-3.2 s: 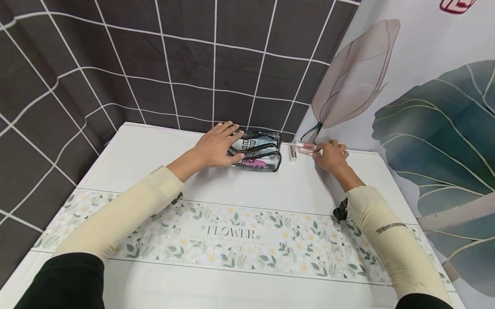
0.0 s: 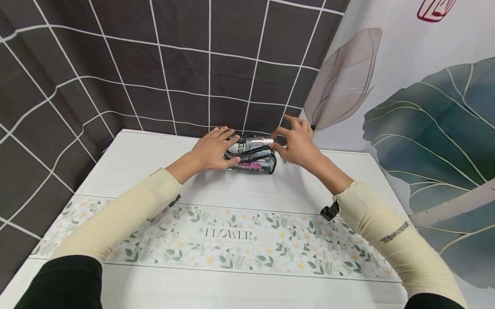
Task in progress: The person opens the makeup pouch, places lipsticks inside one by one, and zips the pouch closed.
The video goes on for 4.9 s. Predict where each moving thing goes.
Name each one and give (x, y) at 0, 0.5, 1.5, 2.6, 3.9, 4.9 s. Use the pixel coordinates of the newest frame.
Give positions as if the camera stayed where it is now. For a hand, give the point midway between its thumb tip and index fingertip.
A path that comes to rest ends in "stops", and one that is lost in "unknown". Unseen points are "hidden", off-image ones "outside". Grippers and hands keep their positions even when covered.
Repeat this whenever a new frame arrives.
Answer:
right hand: (275, 141) (270, 140) (286, 138) (297, 145) (308, 149) (308, 152)

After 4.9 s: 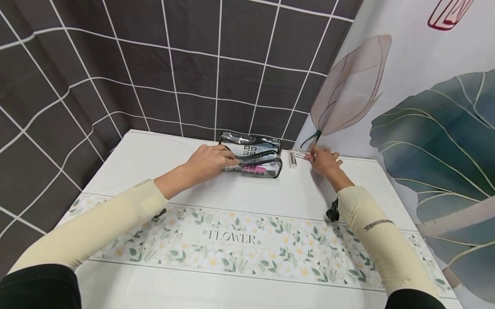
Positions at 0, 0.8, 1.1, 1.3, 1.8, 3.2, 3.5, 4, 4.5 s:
coral lipstick with silver cap: (304, 156) (311, 151) (309, 146) (305, 141) (278, 137) (273, 140) hidden hidden hidden
left hand: (235, 163) (235, 163) (235, 163) (235, 163) (235, 163) (235, 163) (237, 160) (241, 153) (242, 146)
right hand: (314, 157) (323, 152) (320, 147) (315, 141) (290, 136) (278, 139) (288, 139) (304, 143) (305, 148)

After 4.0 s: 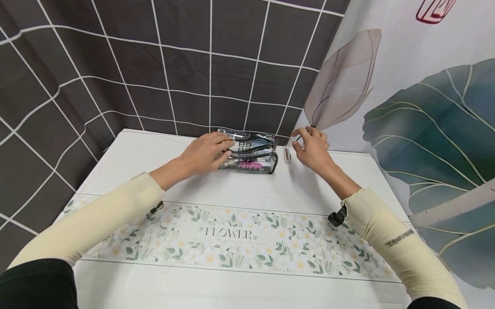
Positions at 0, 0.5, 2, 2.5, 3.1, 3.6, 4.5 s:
brownish lipstick in clear and silver tube: (287, 154) (287, 154) (288, 154) (290, 154) (298, 142) (296, 131) (266, 134)
right hand: (298, 138) (299, 143) (294, 163) (300, 162) (306, 148) (306, 138) (279, 137)

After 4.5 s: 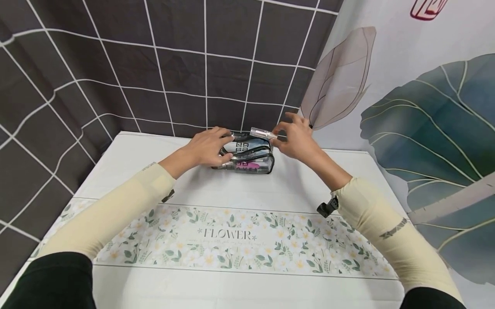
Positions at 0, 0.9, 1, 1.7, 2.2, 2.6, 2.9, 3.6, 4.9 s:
left hand: (236, 146) (236, 147) (236, 146) (236, 145) (267, 156) (264, 158) (261, 161) (247, 163) (251, 182)
right hand: (276, 137) (269, 136) (270, 136) (282, 144) (276, 149) (276, 154) (276, 159) (269, 177) (259, 164)

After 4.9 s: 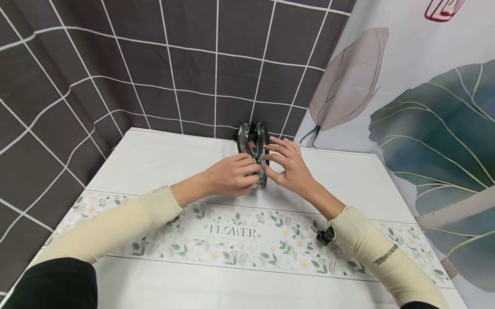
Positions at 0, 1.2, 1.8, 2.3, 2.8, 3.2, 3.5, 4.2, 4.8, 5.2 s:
left hand: (257, 180) (262, 178) (259, 180) (258, 172) (259, 158) (261, 157) (259, 155) (255, 147) (254, 143) (248, 139)
right hand: (266, 163) (266, 165) (267, 164) (268, 165) (269, 166) (270, 165) (267, 166) (268, 165) (281, 161) (288, 157)

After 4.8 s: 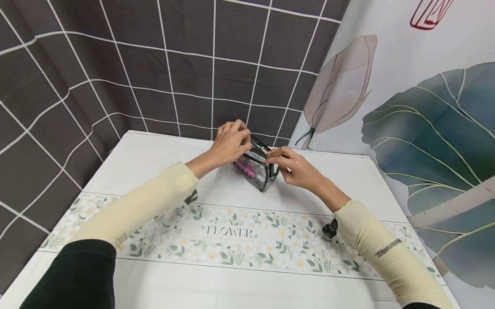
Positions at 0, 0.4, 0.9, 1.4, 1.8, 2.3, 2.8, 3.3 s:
left hand: (250, 145) (245, 141) (241, 139) (225, 135) (229, 139) (227, 145) (228, 153) (228, 155)
right hand: (276, 162) (284, 159) (287, 156) (283, 164) (292, 157) stops

